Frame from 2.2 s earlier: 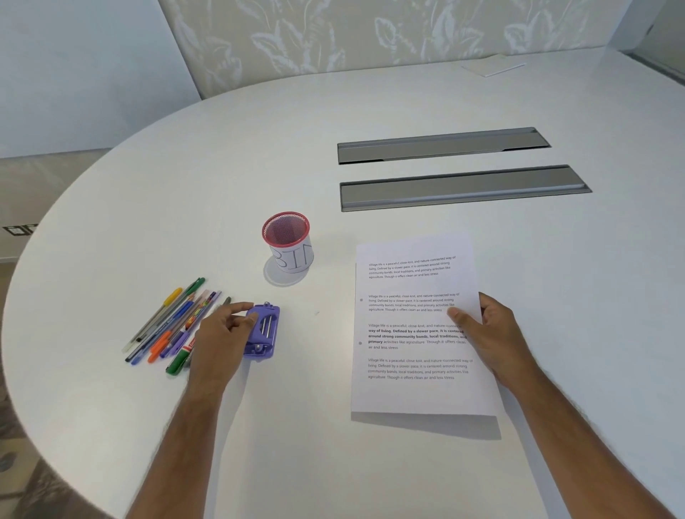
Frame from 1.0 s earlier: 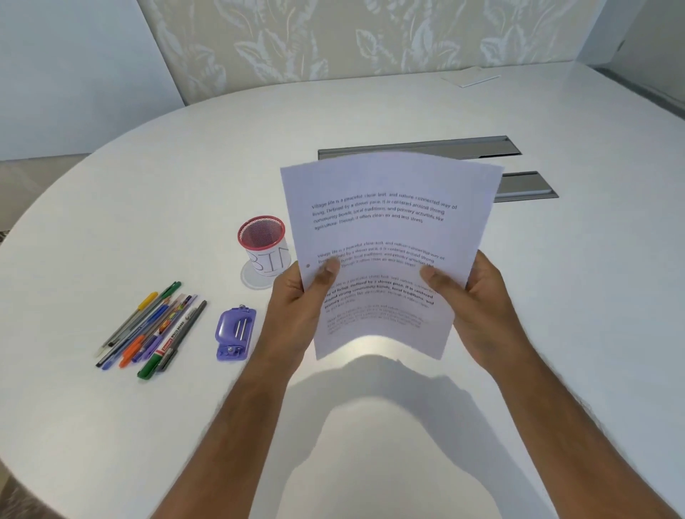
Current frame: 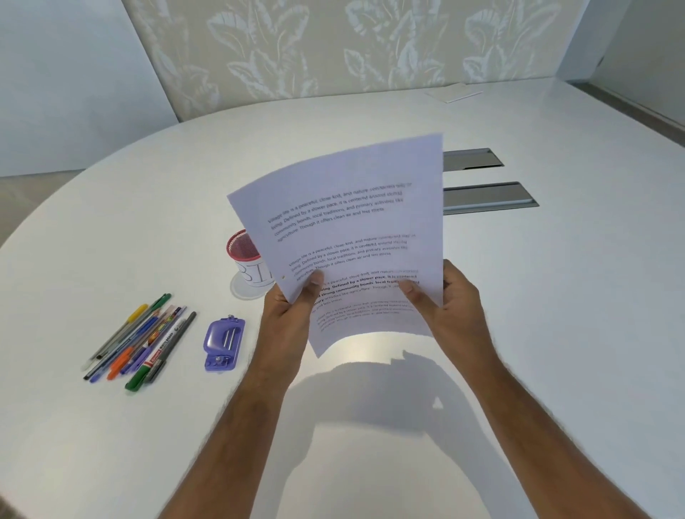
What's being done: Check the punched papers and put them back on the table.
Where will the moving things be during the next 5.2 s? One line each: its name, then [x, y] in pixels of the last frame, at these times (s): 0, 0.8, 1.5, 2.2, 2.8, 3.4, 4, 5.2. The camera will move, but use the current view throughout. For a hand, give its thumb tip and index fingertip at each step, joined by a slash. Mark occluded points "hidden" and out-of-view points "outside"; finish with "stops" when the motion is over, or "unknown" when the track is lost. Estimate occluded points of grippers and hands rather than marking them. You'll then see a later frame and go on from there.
printed white paper sheets: [355, 244] [337, 240] [363, 286] [372, 281] [370, 262] [391, 245] [372, 268] [333, 226]
left hand: [317, 270]/[316, 255] [312, 277]/[300, 248] [293, 294]/[291, 286] [310, 297]/[304, 279] [312, 280]/[304, 259] [314, 296]/[313, 277] [328, 285]/[331, 269] [318, 276]/[305, 242]
right hand: [404, 278]/[409, 270] [397, 298]/[403, 271] [425, 290]/[428, 276] [421, 294]/[427, 283] [410, 266]/[420, 251] [439, 247]/[439, 238] [418, 259]/[415, 248] [407, 274]/[412, 255]

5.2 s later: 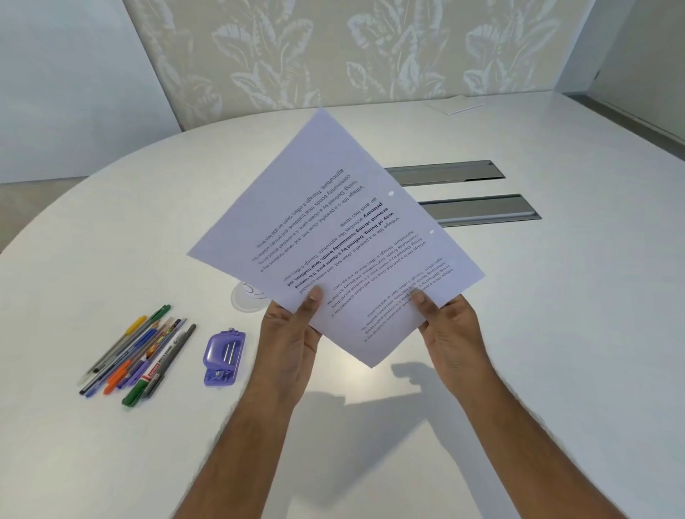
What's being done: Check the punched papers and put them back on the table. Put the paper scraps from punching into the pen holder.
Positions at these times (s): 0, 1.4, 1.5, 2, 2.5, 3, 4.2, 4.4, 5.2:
printed white paper sheets: [337, 241] [384, 298] [381, 294] [356, 267] [348, 323] [392, 332] [436, 365] [436, 366] [423, 361]
left hand: [322, 291]/[309, 257] [317, 327]/[323, 311] [319, 318]/[318, 302] [308, 302]/[305, 288] [333, 320]/[330, 302] [305, 336]/[335, 328] [383, 365]/[373, 360] [383, 366]/[373, 360] [304, 349]/[298, 341]
right hand: [412, 290]/[417, 270] [438, 294]/[440, 289] [437, 290]/[438, 285] [447, 275]/[468, 261] [401, 304]/[387, 301] [428, 307]/[423, 292] [460, 336]/[472, 321] [459, 337]/[473, 319] [406, 335]/[408, 338]

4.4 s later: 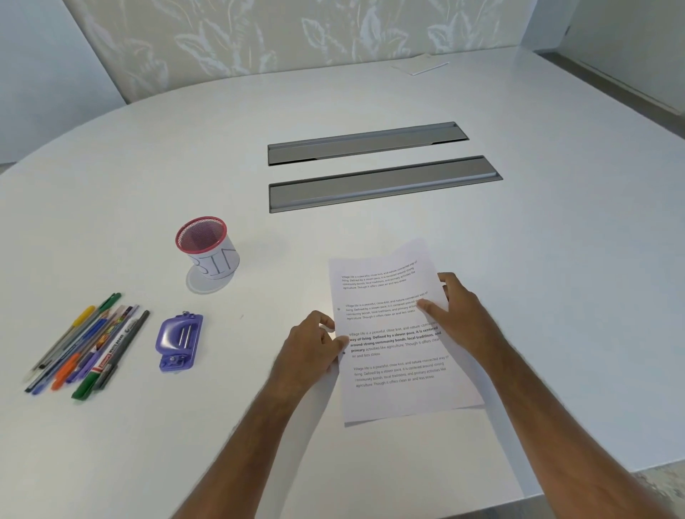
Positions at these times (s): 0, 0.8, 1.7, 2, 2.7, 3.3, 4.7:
printed white paper sheets: [395, 332] [367, 331] stops
tiny white paper scraps: hidden hidden [239, 315] [237, 316] [246, 305] [250, 300] [191, 220]
left hand: [344, 337]/[333, 332] [262, 327]/[255, 319] [228, 336]/[227, 320] [224, 338]/[225, 327] [207, 336]/[217, 327] [213, 328]/[224, 321] [175, 220]/[178, 221]
right hand: [419, 302]/[432, 284] [365, 304]/[367, 307] [244, 311]/[245, 311] [238, 310]/[241, 313] [253, 301]/[254, 306] [254, 297]/[253, 304] [205, 223]/[206, 223]

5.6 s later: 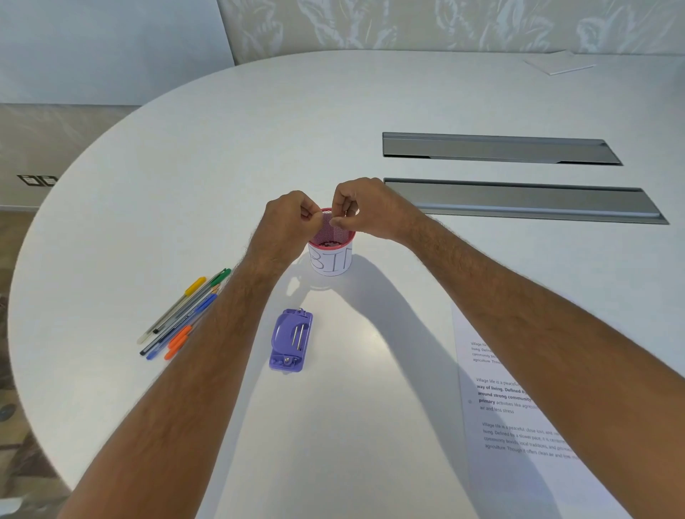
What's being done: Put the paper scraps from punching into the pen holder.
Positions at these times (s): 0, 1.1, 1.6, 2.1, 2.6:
right hand: [339, 223]/[340, 218] [340, 219]/[335, 218] [339, 217]/[332, 217] [331, 216]/[339, 213] [328, 214]/[331, 215]

